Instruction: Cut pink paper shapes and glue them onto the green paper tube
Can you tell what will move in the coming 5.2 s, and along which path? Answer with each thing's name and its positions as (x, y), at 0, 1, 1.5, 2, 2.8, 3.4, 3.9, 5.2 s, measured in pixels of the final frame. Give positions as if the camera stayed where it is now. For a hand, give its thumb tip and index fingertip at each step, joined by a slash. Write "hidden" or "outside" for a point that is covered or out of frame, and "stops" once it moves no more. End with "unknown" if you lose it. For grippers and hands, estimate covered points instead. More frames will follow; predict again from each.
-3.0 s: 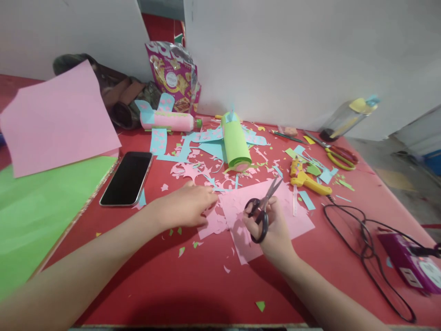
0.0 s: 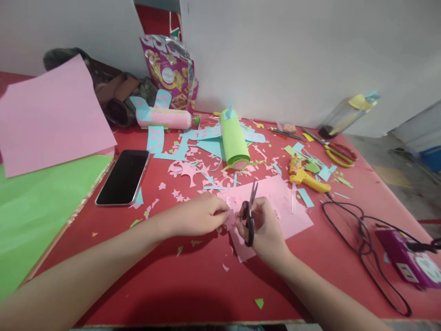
black-handled scissors: (250, 209) (249, 209) (251, 207) (252, 207) (262, 202) (262, 203) (266, 201) (262, 202)
small pink paper piece: (229, 219) (227, 217) (228, 216) (228, 216) (231, 213) (231, 213) (229, 209) (232, 216)
left hand: (225, 216)/(218, 231) (229, 219)/(221, 229) (229, 217)/(235, 213) (234, 217)/(235, 218) (237, 212)/(239, 215) (239, 215)/(240, 216) (234, 211)/(236, 210) (238, 217)/(244, 216)
right hand: (236, 224)/(252, 214) (236, 223)/(250, 212) (236, 222)/(251, 211) (236, 220)/(251, 212) (242, 211)/(261, 208) (242, 212)/(261, 210) (245, 210)/(264, 208) (240, 214)/(261, 209)

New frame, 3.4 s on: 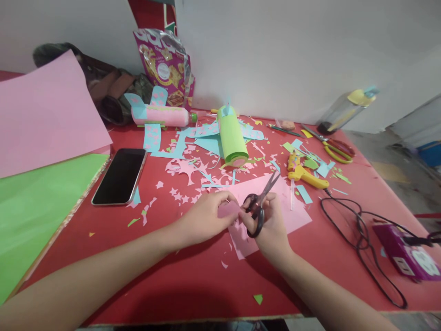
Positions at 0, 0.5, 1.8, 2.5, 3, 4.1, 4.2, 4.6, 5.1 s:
black-handled scissors: (260, 200) (264, 198) (261, 199) (261, 198) (261, 197) (236, 208) stops
small pink paper piece: (229, 211) (228, 206) (230, 213) (231, 213) (231, 214) (223, 192) (225, 195) (227, 198) (228, 199)
left hand: (237, 212)/(238, 213) (232, 208)/(234, 208) (236, 214)/(242, 214) (241, 213)/(240, 214) (231, 211)/(227, 220) (225, 182)/(219, 191) (226, 186)/(220, 195) (228, 189)/(218, 201) (230, 190)/(225, 199)
right hand: (240, 210)/(260, 207) (244, 207)/(262, 204) (239, 212)/(259, 206) (240, 211)/(258, 204) (240, 211)/(261, 204) (242, 232)/(240, 218) (242, 231)/(240, 218) (243, 224)/(240, 221) (237, 224)/(238, 222)

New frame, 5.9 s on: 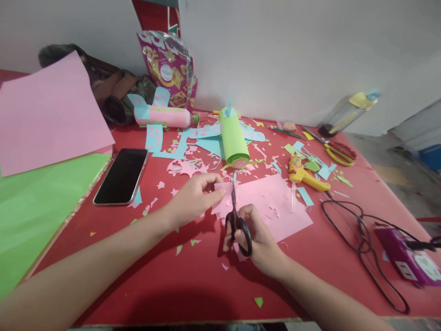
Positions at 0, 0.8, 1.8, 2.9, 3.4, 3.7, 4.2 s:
black-handled scissors: (235, 210) (236, 208) (255, 206) (269, 199) (238, 209) stops
small pink paper piece: (223, 198) (214, 202) (233, 226) (239, 216) (223, 169) (230, 177) (231, 180)
left hand: (226, 190)/(219, 197) (217, 195)/(210, 201) (227, 227)/(225, 233) (229, 217)/(225, 223) (224, 180)/(218, 191) (227, 190)/(221, 200) (227, 192)/(224, 202)
right hand: (237, 230)/(242, 224) (233, 231)/(244, 222) (236, 219)/(257, 211) (249, 207)/(266, 204) (241, 227)/(241, 219) (240, 228)/(241, 222) (239, 223)/(243, 222)

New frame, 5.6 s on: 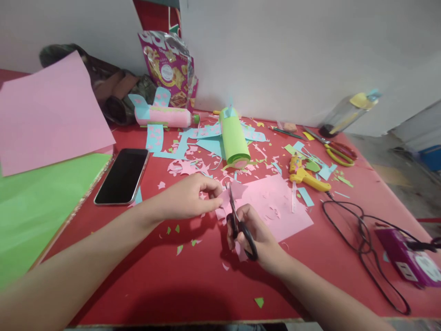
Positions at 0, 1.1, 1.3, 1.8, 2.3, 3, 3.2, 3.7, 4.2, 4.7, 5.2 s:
black-handled scissors: (234, 213) (244, 208) (249, 208) (249, 207) (251, 207) (241, 204) (237, 208) (234, 210) stops
small pink paper piece: (231, 194) (220, 210) (225, 224) (230, 223) (231, 222) (223, 185) (222, 183) (228, 192) stops
left hand: (221, 200)/(210, 208) (214, 210)/(204, 217) (219, 225)/(210, 231) (223, 223)/(220, 231) (227, 222)/(227, 230) (222, 185)/(215, 195) (221, 182)/(213, 191) (224, 193)/(218, 202) stops
right hand: (239, 235)/(241, 225) (236, 228)/(250, 216) (233, 227)/(251, 213) (231, 226)/(250, 213) (233, 221)/(253, 212) (245, 227)/(245, 214) (248, 238)/(240, 217) (246, 239)/(238, 220) (249, 241)/(238, 223) (251, 238)/(238, 227) (250, 236)/(239, 227)

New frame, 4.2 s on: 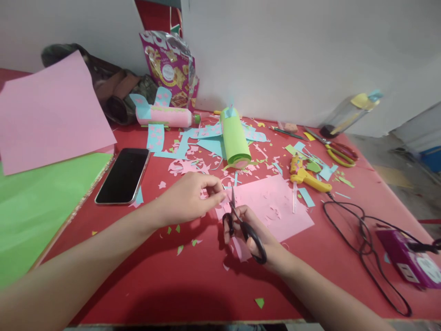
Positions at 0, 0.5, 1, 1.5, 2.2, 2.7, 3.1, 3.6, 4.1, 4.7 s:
left hand: (225, 195)/(218, 204) (223, 196)/(217, 205) (224, 195)/(217, 204) (224, 194)/(217, 203) (225, 197)/(217, 206) (229, 198)/(220, 207) (231, 197)/(222, 207) (234, 196)/(227, 209) stops
right hand: (250, 241)/(239, 223) (252, 239)/(239, 227) (251, 237)/(240, 227) (248, 238)/(241, 228) (247, 238)/(240, 227) (248, 234)/(240, 225) (249, 233)/(243, 223) (249, 231)/(241, 222) (246, 230)/(242, 223) (241, 230)/(241, 221)

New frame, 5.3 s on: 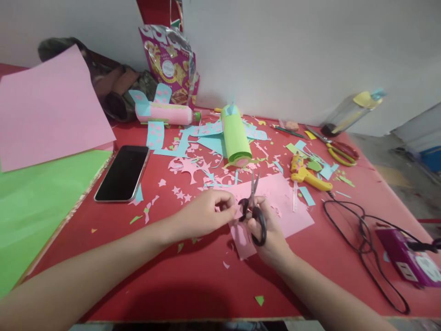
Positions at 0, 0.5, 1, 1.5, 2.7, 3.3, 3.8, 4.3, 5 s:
black-handled scissors: (251, 202) (256, 203) (258, 203) (247, 204) (235, 208) stops
small pink paper piece: (237, 211) (236, 219) (240, 215) (231, 192) (230, 194) (232, 193) stops
left hand: (237, 208)/(230, 220) (233, 220)/(229, 229) (240, 213)/(235, 226) (230, 193)/(223, 204) (228, 194)/(221, 205) (230, 194)/(223, 205) stops
right hand: (247, 219)/(253, 210) (237, 220)/(255, 210) (241, 216)/(258, 208) (234, 222)/(250, 213) (249, 239)/(240, 224) (251, 238)/(240, 225) (254, 239)/(241, 225) stops

